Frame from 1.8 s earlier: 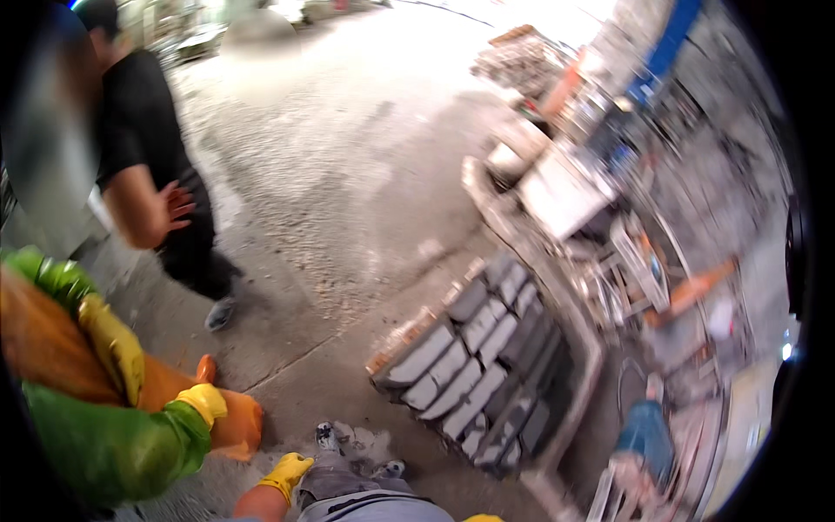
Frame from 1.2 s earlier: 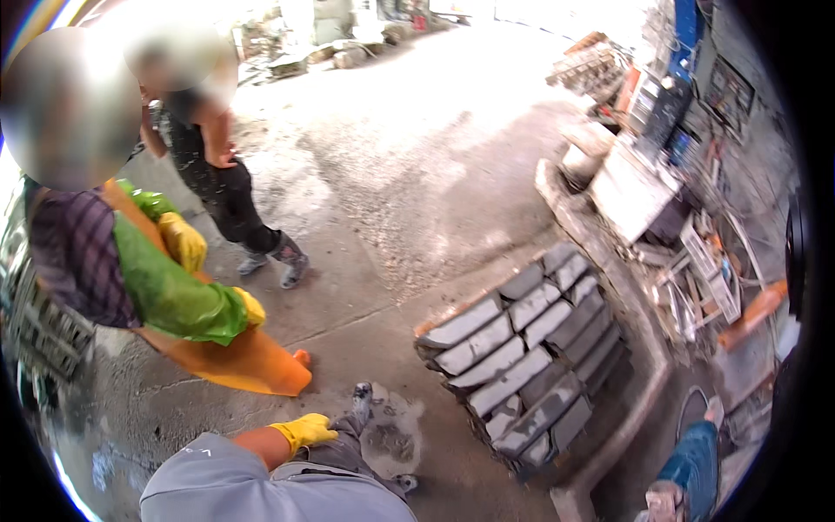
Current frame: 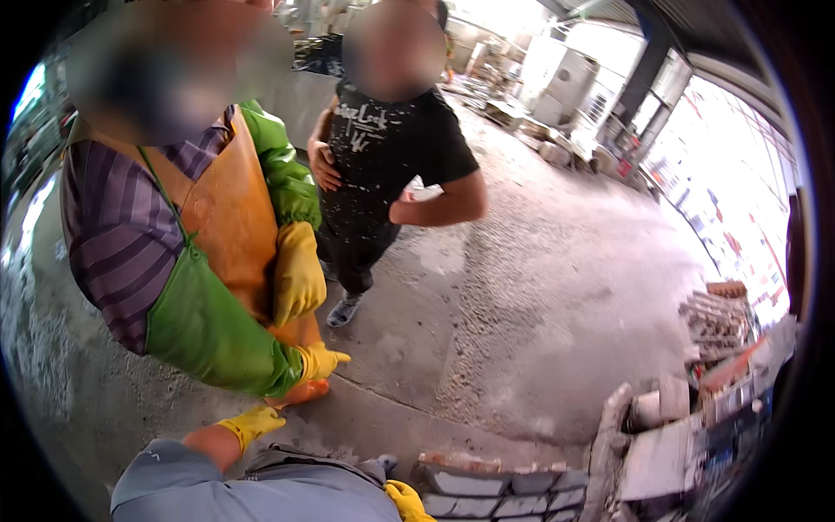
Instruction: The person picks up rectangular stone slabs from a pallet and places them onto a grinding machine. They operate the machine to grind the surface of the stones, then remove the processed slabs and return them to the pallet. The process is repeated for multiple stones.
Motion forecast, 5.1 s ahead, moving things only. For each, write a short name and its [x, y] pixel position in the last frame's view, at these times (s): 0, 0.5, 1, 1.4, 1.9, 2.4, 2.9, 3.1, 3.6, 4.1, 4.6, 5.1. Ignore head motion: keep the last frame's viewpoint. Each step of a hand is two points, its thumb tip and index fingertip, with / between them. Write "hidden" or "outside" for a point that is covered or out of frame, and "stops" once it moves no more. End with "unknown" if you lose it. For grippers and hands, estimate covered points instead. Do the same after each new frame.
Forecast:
left hand: [283, 424]/[275, 428] [312, 432]/[312, 428] [326, 449]/[322, 451] [340, 402]/[340, 415] [399, 425]/[403, 436] [383, 408]/[380, 417] [419, 441]/[409, 451] [414, 455]/[411, 461] [406, 473]/[410, 473] [429, 470]/[432, 470] [399, 507]/[397, 514] outside
right hand: [384, 484]/[385, 477] [450, 412]/[448, 412] [427, 243]/[405, 234] [394, 245]/[364, 250] [389, 271]/[371, 285] [384, 287]/[370, 299] [390, 325]/[376, 334] [388, 355]/[376, 363] [352, 400]/[349, 407] [321, 436]/[322, 438] [274, 496]/[277, 492] outside

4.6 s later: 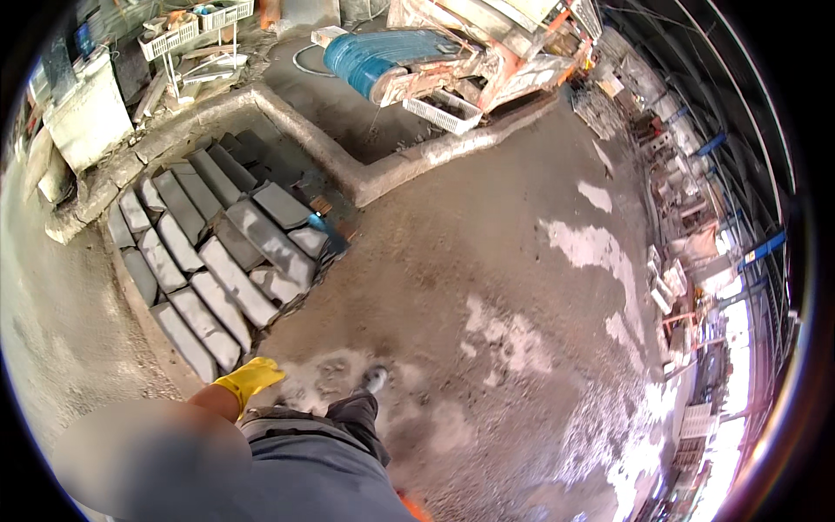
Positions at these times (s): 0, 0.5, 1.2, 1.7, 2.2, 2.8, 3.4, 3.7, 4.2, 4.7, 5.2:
long mottled gray stone slab: [270, 243] [270, 243] [270, 243] [264, 246] [371, 213] [476, 120] [533, 140] [493, 108] [432, 71] [419, 45] [423, 42]
left hand: [273, 387]/[278, 376] [322, 326]/[308, 325] [327, 287]/[285, 295] [325, 288]/[282, 294] [345, 216]/[357, 219] [469, 134]/[486, 126] [507, 128]/[525, 113] [487, 113]/[486, 98] [436, 82]/[418, 67] [420, 55]/[413, 43] [423, 53]/[415, 40]
right hand: [395, 455]/[391, 453] [501, 304]/[496, 307] [458, 243]/[459, 249] [458, 232]/[455, 234] [477, 217]/[469, 215] [479, 117]/[472, 114] [530, 131]/[526, 133] [572, 163]/[567, 157] [490, 78]/[490, 81] [464, 64]/[468, 62] [466, 66]/[470, 64]

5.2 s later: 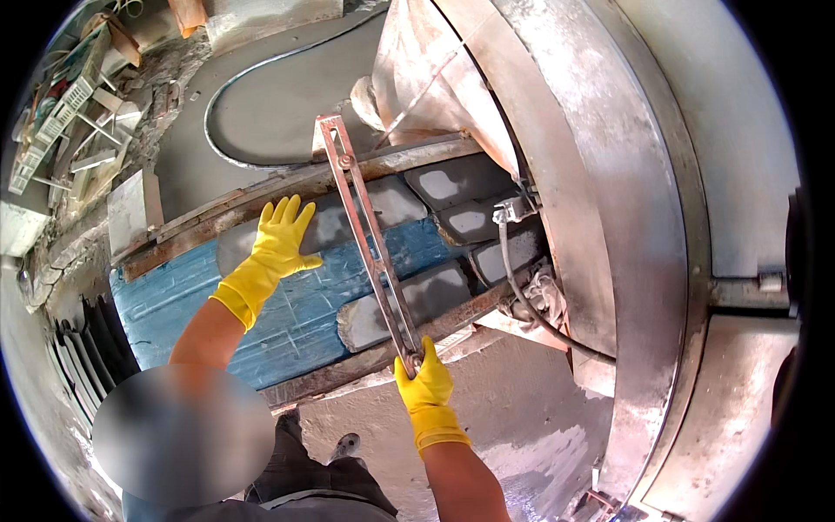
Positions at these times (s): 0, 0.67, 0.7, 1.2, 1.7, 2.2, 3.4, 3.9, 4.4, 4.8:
short dark gray stone slab: [136, 448] [136, 448] [136, 448] [136, 448] [136, 448] [136, 448] [138, 471] [223, 508] [278, 478] [287, 347]
left hand: [312, 262]/[311, 204] [309, 256]/[307, 209] [310, 255]/[309, 209] [266, 406]/[243, 384] [299, 514]/[299, 514] [176, 463]/[166, 464] [141, 481]/[149, 466] [193, 511]/[239, 508] [270, 505]/[264, 468] [281, 387]/[266, 343]
right hand: [396, 361]/[426, 339] [394, 363]/[424, 341] [394, 362]/[424, 341] [419, 337]/[439, 325] [406, 348]/[425, 322] [181, 354]/[182, 332] [182, 367]/[180, 338] [236, 493]/[222, 485] [352, 452]/[361, 431] [425, 320]/[442, 305]

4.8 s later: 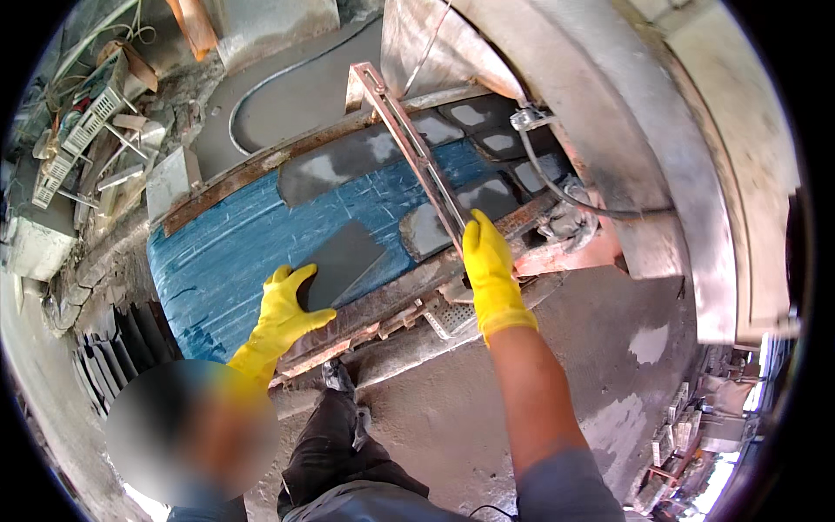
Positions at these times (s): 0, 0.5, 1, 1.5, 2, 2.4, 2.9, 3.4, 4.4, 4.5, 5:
long mottled gray stone slab: [355, 155] [355, 155] [355, 155] [355, 155] [355, 155] [355, 155] [355, 155] [355, 155] [377, 159] [378, 160] [367, 158]
short dark gray stone slab: [337, 265] [432, 166] [384, 197] [306, 272] [387, 189] [394, 190] [453, 166] [451, 159] stops
left hand: [330, 317]/[314, 268] [422, 208]/[412, 167] [370, 241]/[363, 196] [311, 303]/[320, 294] [424, 226]/[428, 225] [395, 239]/[375, 205] [429, 207]/[424, 190] [440, 187]/[443, 152] [369, 124]/[381, 123] [371, 125]/[383, 124] [402, 121]/[397, 118]
right hand: [470, 223]/[483, 213] [461, 238]/[465, 225] [458, 244]/[461, 229] [462, 243]/[464, 229] [460, 241]/[463, 227] [460, 245]/[462, 230] [460, 243]/[462, 229] [462, 241]/[464, 227] [462, 246]/[461, 233] [463, 246]/[464, 232] [467, 239]/[467, 237]

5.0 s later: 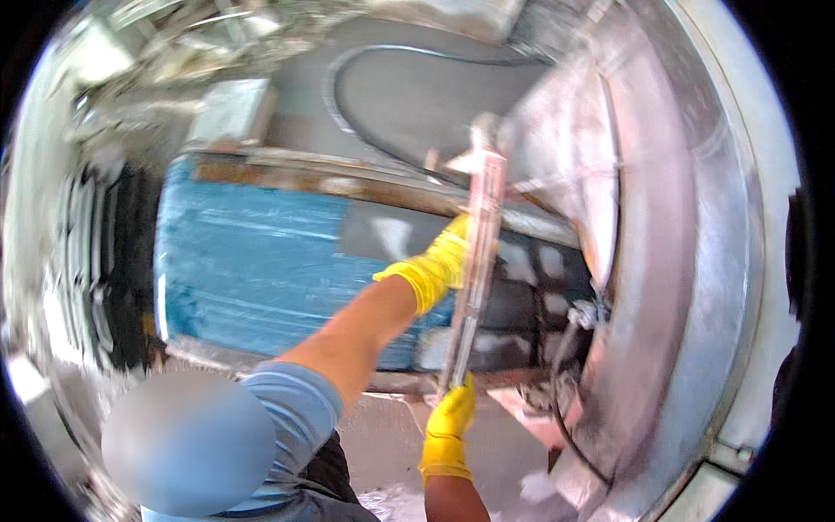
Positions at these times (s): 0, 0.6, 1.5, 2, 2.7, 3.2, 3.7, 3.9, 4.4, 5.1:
short dark gray stone slab: hidden [104, 319] [104, 319] [101, 328] [128, 392] [271, 373] [387, 319] [401, 281] [425, 297] [427, 297]
left hand: [493, 244]/[491, 228] [212, 398]/[191, 379] [129, 348]/[112, 342] [116, 335]/[106, 324] [112, 384]/[152, 384] [251, 385]/[260, 345] [361, 320]/[381, 298] [390, 271]/[404, 261] [387, 323]/[421, 285] [398, 329]/[426, 297]
right hand: [458, 382]/[461, 372] [503, 349]/[525, 339] [210, 258]/[226, 237] [224, 267]/[236, 243] [203, 397]/[213, 375] [420, 429]/[453, 431] [433, 384]/[470, 377] stops

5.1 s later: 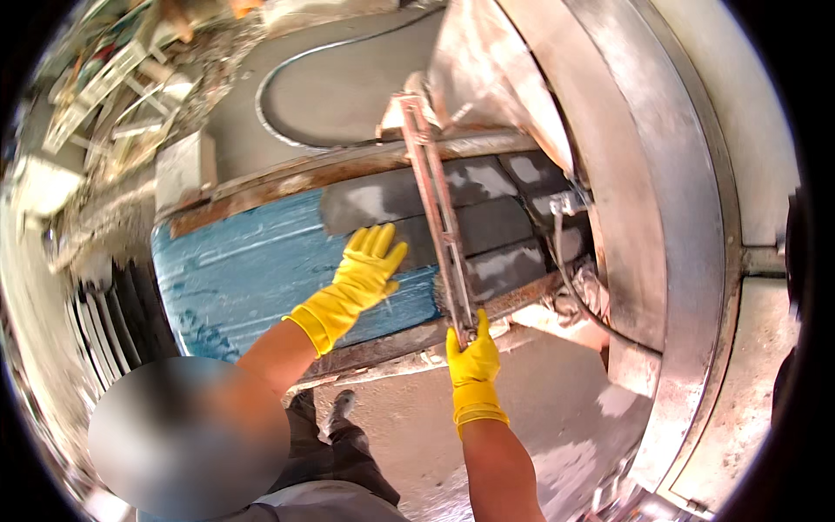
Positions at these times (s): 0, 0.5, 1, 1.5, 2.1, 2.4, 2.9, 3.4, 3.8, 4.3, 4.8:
long dark stone slab with angled end: [186, 403] [186, 403] [186, 403] [186, 403] [185, 398] [184, 396] [167, 414] [158, 434] [217, 424] [293, 324] [339, 306]
left hand: [396, 287]/[406, 246] [266, 435]/[250, 419] [269, 481]/[268, 482] [213, 432]/[218, 437] [216, 419]/[213, 428] [219, 409]/[197, 411] [193, 426]/[190, 418] [162, 455]/[188, 440] [212, 451]/[222, 429] [257, 342]/[270, 326] [321, 306]/[318, 290]
right hand: [451, 333]/[483, 312] [479, 293]/[510, 274] [281, 350]/[278, 326] [208, 305]/[201, 279] [209, 306]/[200, 281] [201, 309]/[191, 285] [209, 314]/[199, 290] [190, 368]/[181, 351] [414, 346]/[449, 340] [454, 302]/[489, 288] [453, 305]/[487, 293]

